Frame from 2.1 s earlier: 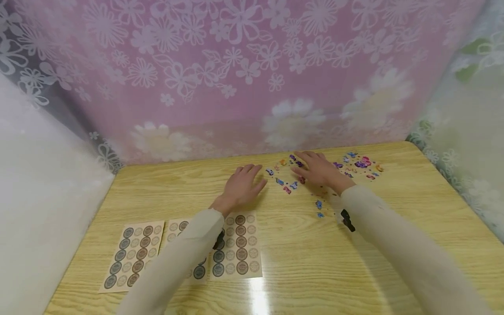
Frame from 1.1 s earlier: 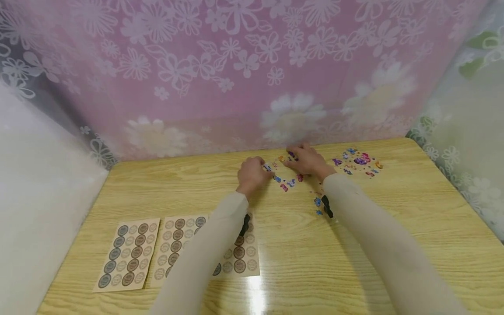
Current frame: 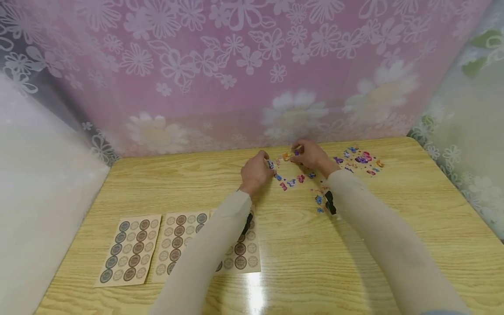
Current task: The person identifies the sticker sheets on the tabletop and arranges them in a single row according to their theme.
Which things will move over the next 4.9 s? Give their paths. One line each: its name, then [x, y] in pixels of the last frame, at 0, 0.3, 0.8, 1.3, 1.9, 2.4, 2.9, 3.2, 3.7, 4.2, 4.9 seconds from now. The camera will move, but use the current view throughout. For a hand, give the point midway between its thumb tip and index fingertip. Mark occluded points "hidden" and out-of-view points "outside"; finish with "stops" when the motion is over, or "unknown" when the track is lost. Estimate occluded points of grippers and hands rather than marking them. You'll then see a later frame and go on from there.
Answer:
clear sticker sheet with butterfly border: [285, 170] [286, 170] [288, 166] [288, 170] [291, 206] [289, 226] [287, 234] stops
left hand: [277, 164] [278, 164] [273, 153] [274, 156] [275, 185] [273, 205] [272, 212] [271, 213] [271, 213] [270, 213] [265, 211]
right hand: [296, 154] [298, 154] [301, 145] [306, 151] [310, 182] [306, 200] [304, 208] stops

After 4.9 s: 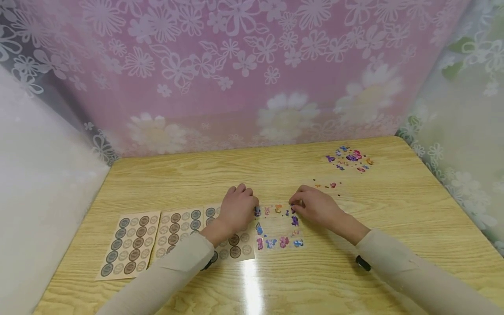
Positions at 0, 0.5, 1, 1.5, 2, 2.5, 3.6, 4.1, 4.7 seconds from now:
clear sticker sheet with few butterflies: [332, 192] [332, 192] [332, 192] [332, 192] [332, 192] [332, 192] [330, 194] [328, 194] [331, 205]
left hand: [260, 206] [263, 201] [260, 203] [262, 203] [281, 188] [302, 188] [314, 186] [315, 184] [311, 189]
right hand: [296, 206] [296, 206] [294, 205] [294, 205] [317, 182] [338, 182] [339, 183] stops

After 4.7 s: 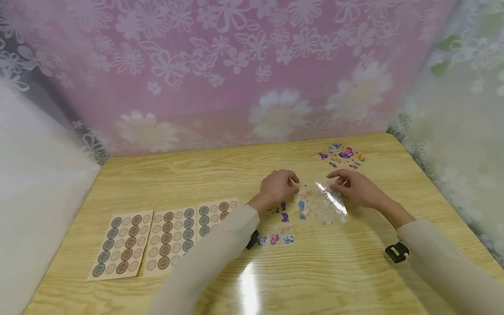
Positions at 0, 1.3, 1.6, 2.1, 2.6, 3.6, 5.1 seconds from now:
clear sticker sheet with few butterflies: [322, 203] [312, 219] stops
left hand: [304, 186] [299, 199] [299, 198] [299, 197] [300, 198] [305, 172] [320, 177]
right hand: [334, 182] [330, 198] [331, 198] [330, 197] [330, 198] [340, 168] [343, 159]

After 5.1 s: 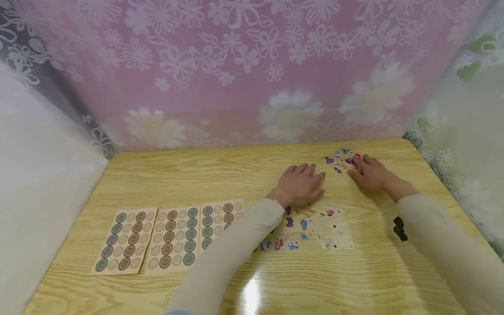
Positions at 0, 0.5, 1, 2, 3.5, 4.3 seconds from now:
clear sticker sheet full of colorful butterflies: [347, 161] [320, 169] [297, 176] [293, 179] stops
left hand: [330, 182] [311, 178] [284, 176] [275, 178] [278, 176] [281, 174]
right hand: [355, 164] [329, 173] [305, 180] [296, 161] [296, 167] [296, 166]

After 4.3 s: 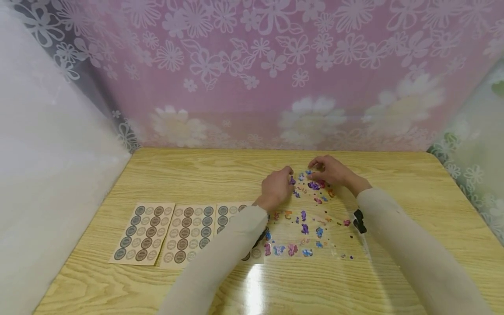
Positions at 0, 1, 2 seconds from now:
clear sticker sheet full of colorful butterflies: [312, 186] [317, 178] [396, 226]
left hand: [298, 179] [301, 159] [376, 204]
right hand: [313, 172] [331, 156] [412, 200]

